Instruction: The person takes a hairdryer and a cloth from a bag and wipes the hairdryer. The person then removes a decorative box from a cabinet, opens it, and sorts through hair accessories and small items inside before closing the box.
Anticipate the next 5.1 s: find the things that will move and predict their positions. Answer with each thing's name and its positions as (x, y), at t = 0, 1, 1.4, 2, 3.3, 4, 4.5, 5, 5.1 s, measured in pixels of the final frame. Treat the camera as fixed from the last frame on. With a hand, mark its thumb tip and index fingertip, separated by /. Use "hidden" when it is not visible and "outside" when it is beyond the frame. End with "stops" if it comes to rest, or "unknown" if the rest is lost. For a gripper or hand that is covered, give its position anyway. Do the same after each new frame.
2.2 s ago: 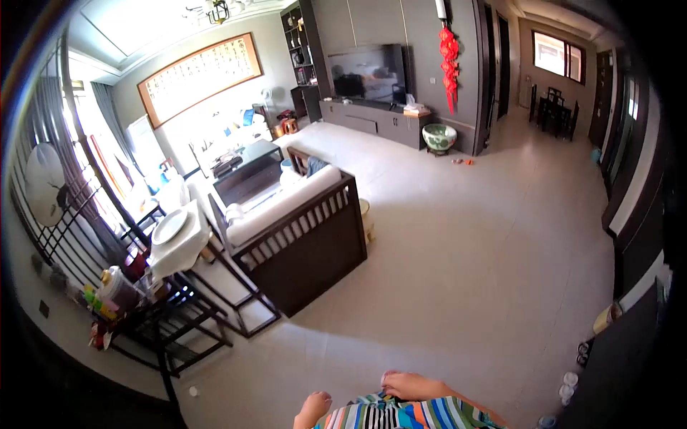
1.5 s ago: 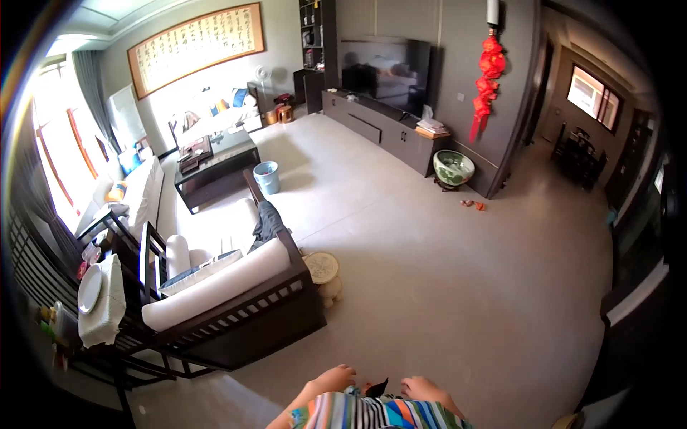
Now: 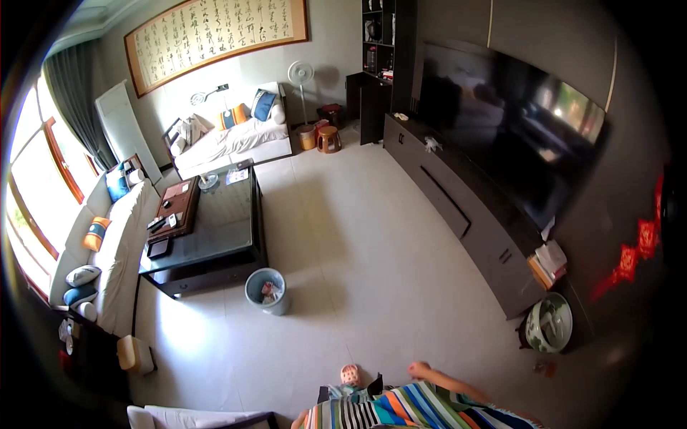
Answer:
round orange stool: (328, 138) (328, 138) (328, 138) (328, 138) (328, 138) (328, 138) (334, 141) (341, 144) (341, 145)
left hand: (320, 408)/(317, 413) (307, 168)/(311, 170) (332, 136)/(332, 134) (327, 106)/(329, 109) (340, 97)/(339, 99) (338, 106)/(340, 108) (343, 108)/(345, 110) stops
right hand: (408, 375)/(407, 374) (361, 157)/(357, 160) (335, 133)/(334, 137) (341, 106)/(342, 108) (359, 88)/(361, 89) (351, 106)/(351, 108) (348, 115)/(348, 117) stops

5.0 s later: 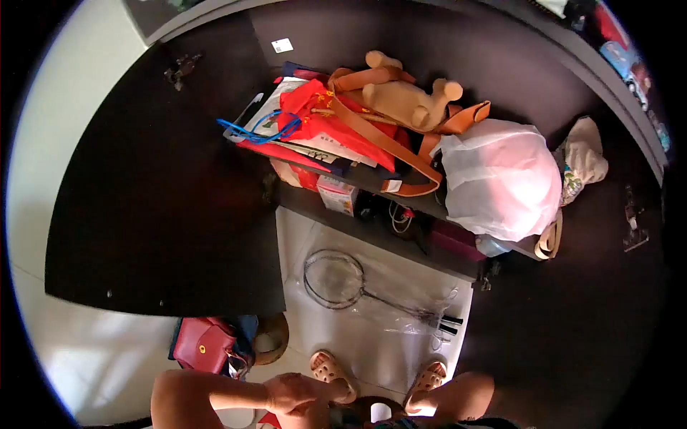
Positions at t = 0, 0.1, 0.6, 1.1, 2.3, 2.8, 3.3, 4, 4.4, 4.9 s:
cream printed canvas tote bag: (580, 161) (580, 161) (580, 161) (580, 161) (609, 195) outside outside outside outside outside
left hand: (303, 411)/(316, 398) (302, 409)/(313, 396) (307, 414)/(302, 402) outside (328, 423)/(323, 416) outside outside outside outside outside
right hand: (362, 388)/(366, 385) (362, 392)/(366, 388) outside/(365, 428) outside (651, 205)/(659, 192) unknown

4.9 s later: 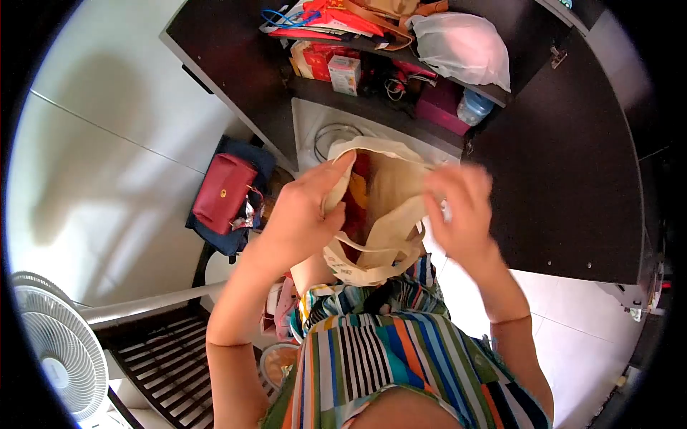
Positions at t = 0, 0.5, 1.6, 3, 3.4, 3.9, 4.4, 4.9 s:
cream printed canvas tote bag: (376, 209) (390, 207) (366, 231) (366, 231) (366, 231) (370, 214) (335, 229) (332, 202)
red bag with yellow handles: (356, 198) (379, 225) (241, 144) (248, 195) (219, 216) stops
left hand: (335, 205)/(351, 154) (364, 219)/(386, 169) (185, 201)/(187, 198) (227, 232)/(209, 209) (233, 222)/(235, 218) (350, 227)/(336, 209) (326, 183)/(329, 164) (325, 169)/(322, 148)
right hand: (433, 194)/(431, 178) (361, 182)/(359, 164) (333, 70)/(334, 43) (242, 160)/(235, 139) (268, 178)/(256, 169) (406, 197)/(407, 190) (340, 144)/(328, 135) (341, 179)/(342, 166)

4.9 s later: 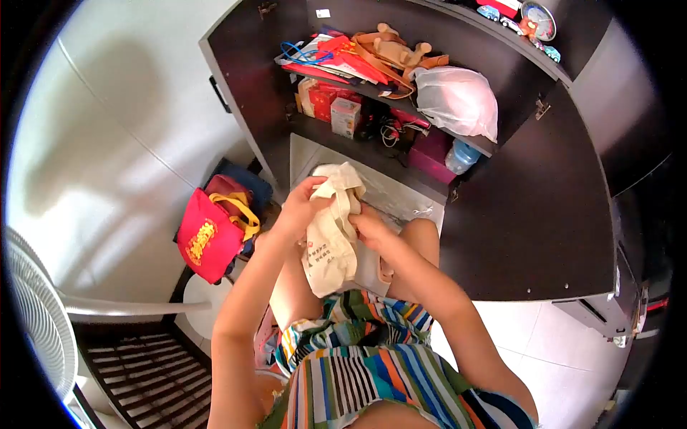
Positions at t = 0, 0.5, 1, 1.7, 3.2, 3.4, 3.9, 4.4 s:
cream printed canvas tote bag: (333, 231) (357, 201) (355, 207) (335, 190) (344, 192) (348, 202) (347, 214) (334, 207)
pink hairdryer: (405, 122) (405, 122) (405, 122) (405, 122) (412, 138) (416, 148) (404, 165) (368, 160)
left hand: (330, 200)/(329, 180) (330, 222)/(341, 207) (335, 212)/(328, 208) (326, 205)/(318, 193) (327, 181)/(329, 177) (336, 189)/(338, 189) (336, 198)/(337, 196) (378, 184)/(368, 179)
right hand: (341, 211)/(341, 200) (372, 201)/(378, 198) (374, 197)/(377, 196) (389, 177)/(390, 176) (432, 156)/(426, 157) (434, 166)/(426, 167) (398, 199)/(402, 192) (373, 206)/(380, 190)

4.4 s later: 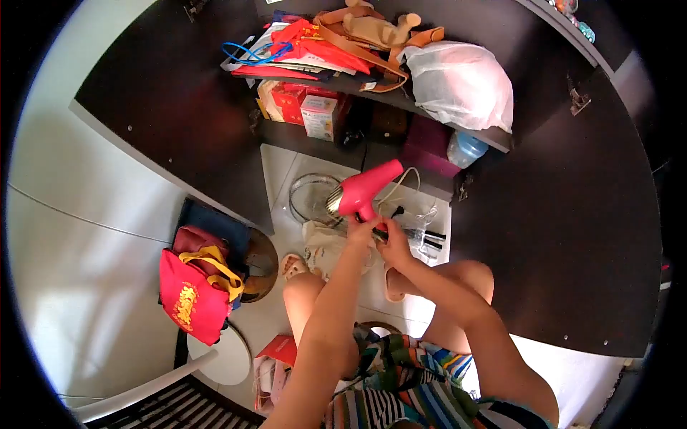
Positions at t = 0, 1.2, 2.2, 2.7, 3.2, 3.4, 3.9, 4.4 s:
cream printed canvas tote bag: (327, 249) (338, 264) (391, 331) (393, 283) (394, 332) (377, 305) (360, 299) (350, 297)
pink hairdryer: (363, 191) (477, 166) (383, 315) (384, 294) (374, 302) (370, 294) (349, 299) (349, 299)
left hand: (379, 212)/(363, 204) (333, 229)/(329, 230) (379, 359)/(380, 271) outside/(409, 410) outside/(349, 404) (351, 358)/(357, 325) (311, 329)/(314, 306) (293, 345)/(287, 314)
right hand: (376, 239)/(382, 218) (459, 194)/(455, 179) (384, 335)/(367, 330) (383, 268)/(374, 262) (350, 258)/(347, 234) (379, 306)/(369, 302) (377, 308)/(360, 304) (376, 256)/(370, 256)

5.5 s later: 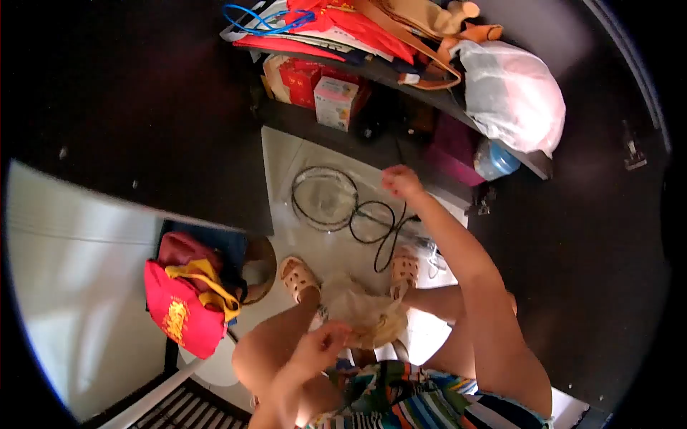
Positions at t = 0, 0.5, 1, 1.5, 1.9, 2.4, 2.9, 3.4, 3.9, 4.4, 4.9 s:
cream printed canvas tote bag: (363, 311) (350, 298) (363, 347) stops
black hairdryer: (376, 120) (378, 121) (326, 203) (189, 368) (187, 368) (148, 365) (213, 377) (248, 358) (228, 316) (275, 342) (339, 325)
pale yellow cloth: hidden hidden hidden hidden hidden hidden hidden (615, 248) (615, 248) (599, 327) outside
left hand: (346, 339)/(348, 330) (344, 310)/(336, 293) (374, 323)/(358, 286) outside outside outside outside outside (329, 408)/(340, 385) (382, 428)/(350, 415) (404, 418)/(392, 408)
right hand: (382, 176)/(385, 171) (400, 116)/(410, 114) (434, 275)/(429, 253) (359, 427)/(341, 422) (418, 423)/(419, 417) (383, 415)/(372, 413) (410, 400)/(406, 392) (478, 402)/(476, 396) (597, 291)/(595, 287) (592, 256)/(598, 250) outside/(546, 412)

